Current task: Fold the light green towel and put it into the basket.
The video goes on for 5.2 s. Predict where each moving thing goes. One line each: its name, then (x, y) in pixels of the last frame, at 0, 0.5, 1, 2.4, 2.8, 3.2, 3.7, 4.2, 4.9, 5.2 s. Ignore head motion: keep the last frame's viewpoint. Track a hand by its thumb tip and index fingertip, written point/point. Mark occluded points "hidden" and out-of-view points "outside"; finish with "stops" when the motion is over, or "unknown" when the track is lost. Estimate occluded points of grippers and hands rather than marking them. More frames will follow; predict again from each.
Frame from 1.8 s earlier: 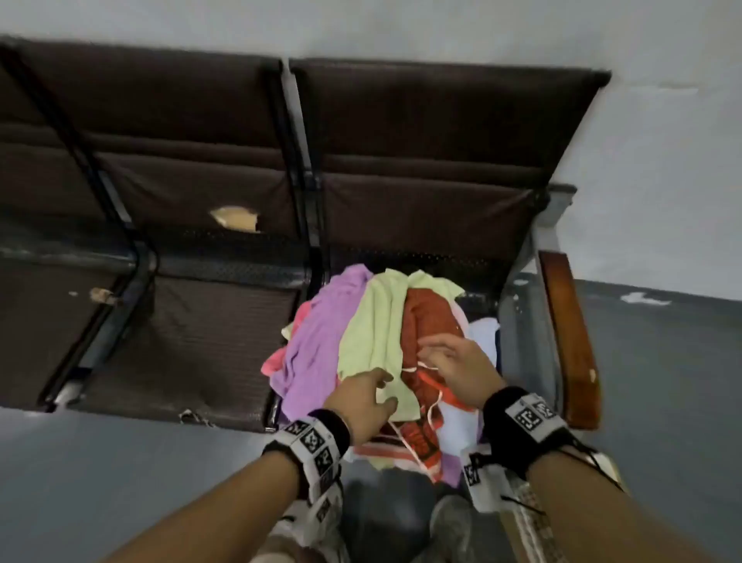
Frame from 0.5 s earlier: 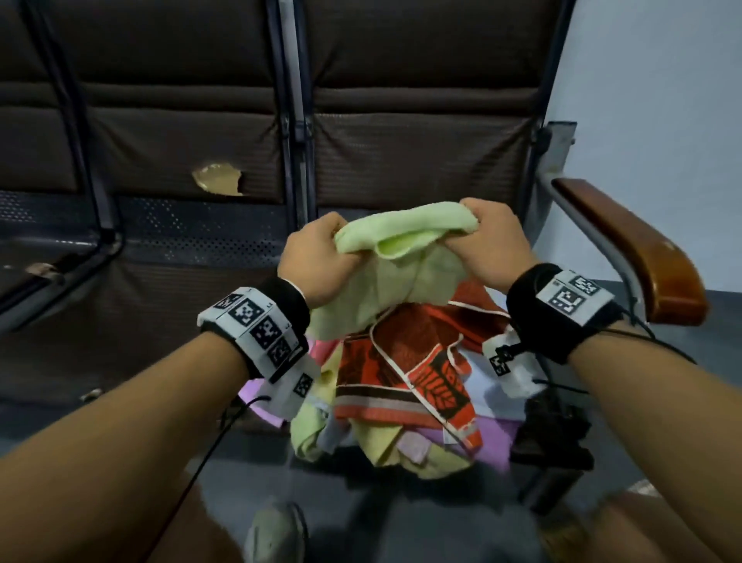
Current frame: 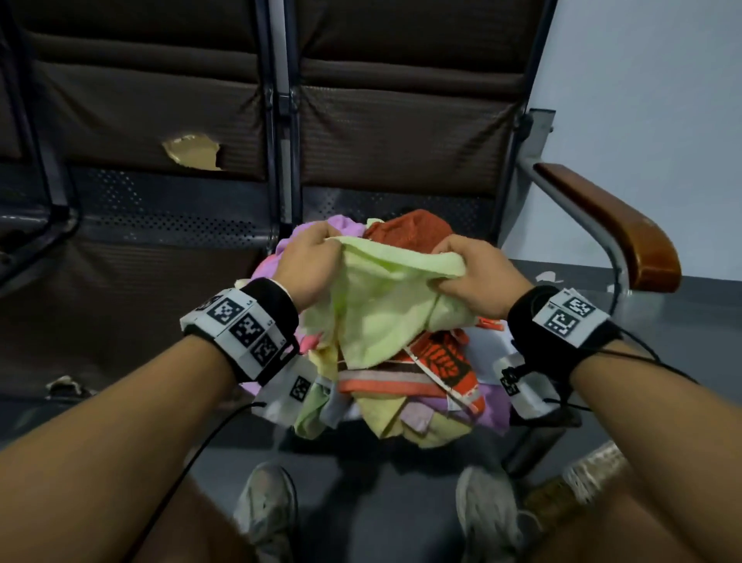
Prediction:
light green towel: (388, 296) (377, 303) (393, 299) (398, 262) (382, 257) (398, 274) (423, 221) (403, 208) (428, 238) (446, 205)
left hand: (341, 245)/(345, 251) (361, 233)/(360, 250) (355, 230)/(370, 237) (339, 186)/(353, 181) (356, 200)/(370, 195) (293, 214)/(312, 211) (303, 136)/(307, 140) (259, 18)/(282, 52) (304, 113)/(303, 128) (305, 53)/(300, 77)
right hand: (433, 284)/(433, 269) (426, 271)/(431, 281) (459, 267)/(463, 268) (487, 255)/(449, 241) (367, 315)/(399, 329) (451, 237)/(442, 255) (516, 176)/(500, 194) (544, 121)/(548, 145) (578, 163)/(549, 168) (593, 93)/(596, 109)

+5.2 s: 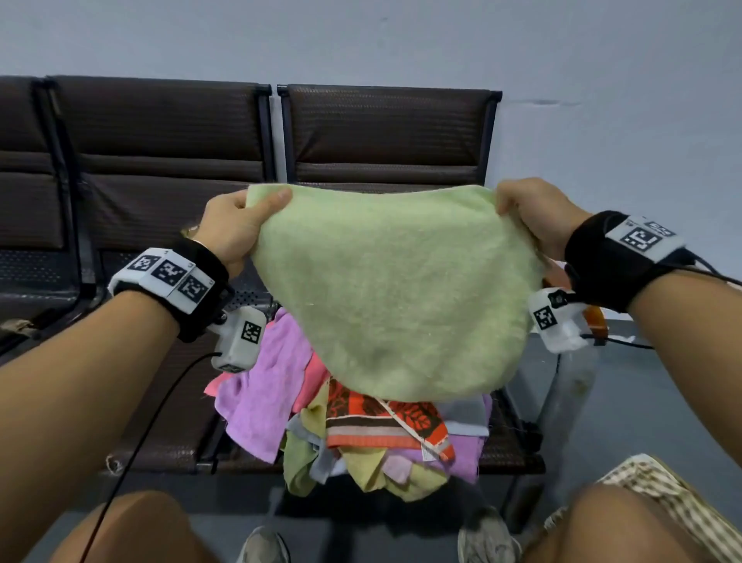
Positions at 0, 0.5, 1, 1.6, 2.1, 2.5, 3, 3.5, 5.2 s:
light green towel: (397, 288) (388, 288) (392, 315) (400, 178) (387, 360) (383, 350) (379, 346) (384, 362) (647, 538)
left hand: (290, 191)/(288, 203) (381, 199)/(388, 215) (367, 257)/(401, 248) (369, 128)/(379, 133) (355, 375)/(363, 380) (348, 315)/(352, 328) (361, 392)/(364, 359) (344, 349)/(344, 348) (620, 507)/(605, 507)
right hand: (487, 212)/(491, 222) (400, 195)/(390, 211) (404, 246)/(374, 230) (436, 152)/(446, 159) (425, 391)/(435, 402) (415, 325)/(410, 318) (404, 391)/(397, 355) (415, 351)/(415, 357) (669, 517)/(664, 524)

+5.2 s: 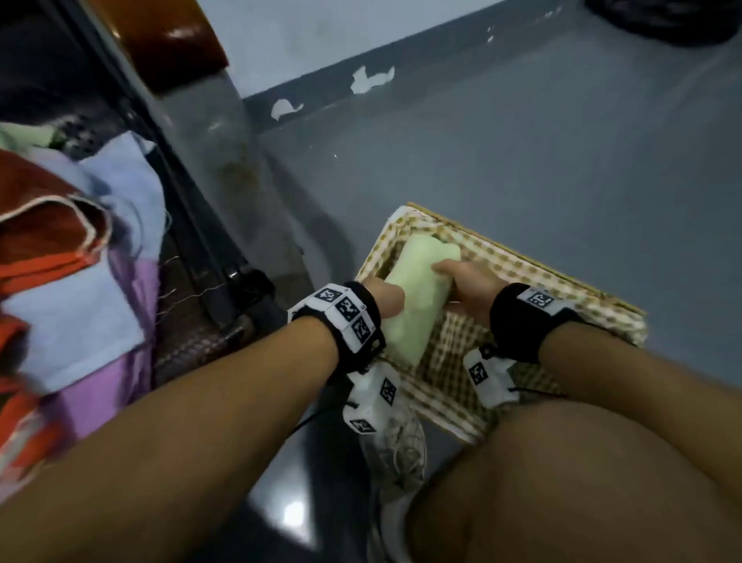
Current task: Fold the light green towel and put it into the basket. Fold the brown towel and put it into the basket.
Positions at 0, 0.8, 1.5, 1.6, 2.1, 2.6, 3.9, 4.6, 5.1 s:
light green towel: (417, 296) (405, 328) (352, 331) stops
left hand: (388, 284)/(380, 288) (414, 281)/(414, 287) outside outside outside outside outside outside outside
right hand: (430, 264)/(431, 268) (412, 282)/(413, 289) outside outside outside outside outside outside outside

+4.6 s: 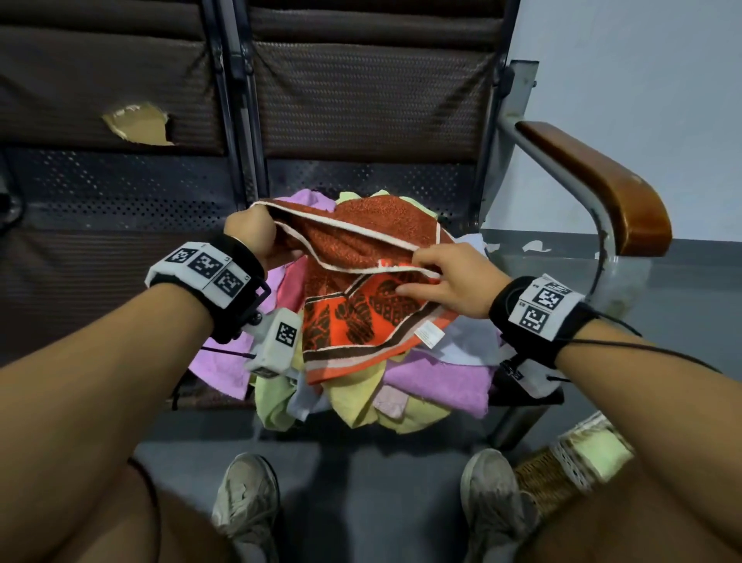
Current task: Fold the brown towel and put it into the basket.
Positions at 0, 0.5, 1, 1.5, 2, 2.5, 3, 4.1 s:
rust-brown towel with leaf-patterned border: (362, 290) (376, 270) (371, 209) (380, 205) (401, 243) (420, 236) (411, 36) (385, 259)
left hand: (278, 224)/(289, 220) (266, 208)/(284, 186) (238, 59)/(260, 97) (236, 4)/(238, 48) (434, 73)/(427, 129) (375, 104)/(402, 103) outside (343, 225)/(329, 207)
right hand: (399, 286)/(410, 287) (462, 221)/(459, 233) (513, 136)/(497, 114) (540, 31)/(534, 74) (433, 57)/(416, 86) (436, 79)/(413, 96) outside (418, 226)/(416, 219)

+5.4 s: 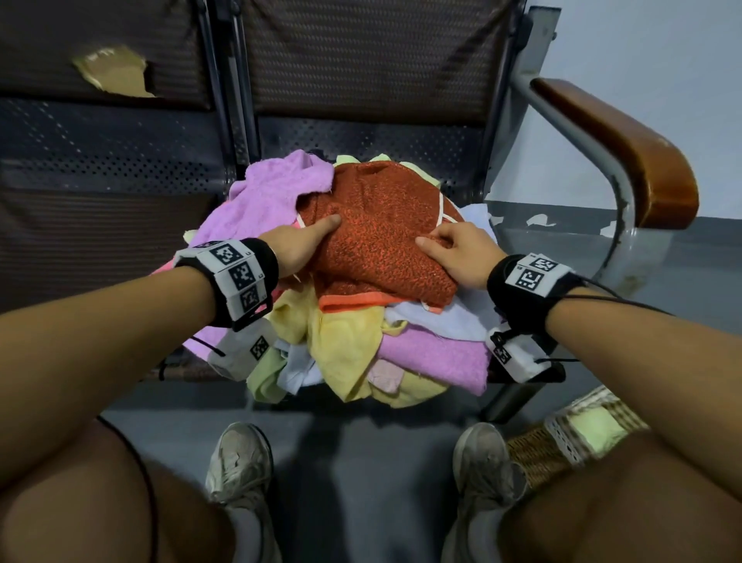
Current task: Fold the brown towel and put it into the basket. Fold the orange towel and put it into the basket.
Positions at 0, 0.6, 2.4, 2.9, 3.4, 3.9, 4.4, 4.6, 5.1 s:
rust-brown towel with leaf-patterned border: (377, 255) (404, 243) (628, 500) (705, 507) hidden hidden hidden hidden hidden
rust-orange towel with bright orange hem: (383, 192) (383, 192) (383, 192) (383, 192) (383, 192) (389, 209) (371, 208) (360, 209) (351, 214)
left hand: (344, 215)/(317, 257) (398, 173)/(389, 174) (642, 463)/(626, 462) (676, 345)/(671, 350) (387, 285)/(380, 261) (382, 214)/(377, 222) (332, 174)/(340, 183) (318, 169)/(333, 174) (267, 188)/(279, 191)
right hand: (415, 238)/(422, 250) (392, 204)/(391, 186) (647, 468)/(643, 474) (642, 376)/(635, 385) (419, 265)/(409, 246) (412, 264)/(406, 225) (398, 238)/(387, 234) (375, 267)/(377, 193) (363, 257)/(355, 249)

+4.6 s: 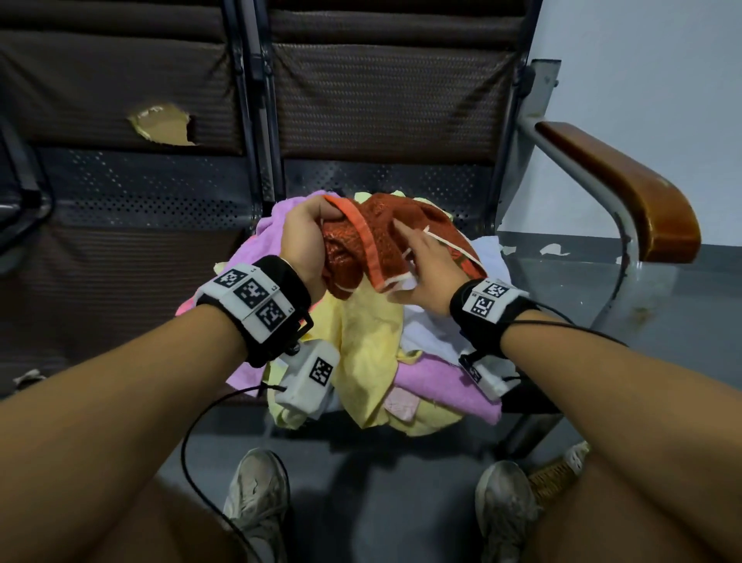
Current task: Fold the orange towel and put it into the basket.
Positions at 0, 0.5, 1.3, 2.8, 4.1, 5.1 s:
rust-orange towel with bright orange hem: (377, 244) (369, 248) (373, 254) (382, 239) (375, 255) (396, 297)
left hand: (340, 212)/(353, 216) (294, 227)/(304, 228) (341, 243)/(348, 222) (364, 187)/(362, 197) (365, 189)/(368, 192) (318, 194)/(336, 200)
right hand: (391, 297)/(393, 229) (380, 288)/(372, 280) (419, 234)/(418, 242) (442, 239)/(419, 224) (406, 223)/(397, 243) (446, 265)/(436, 275)

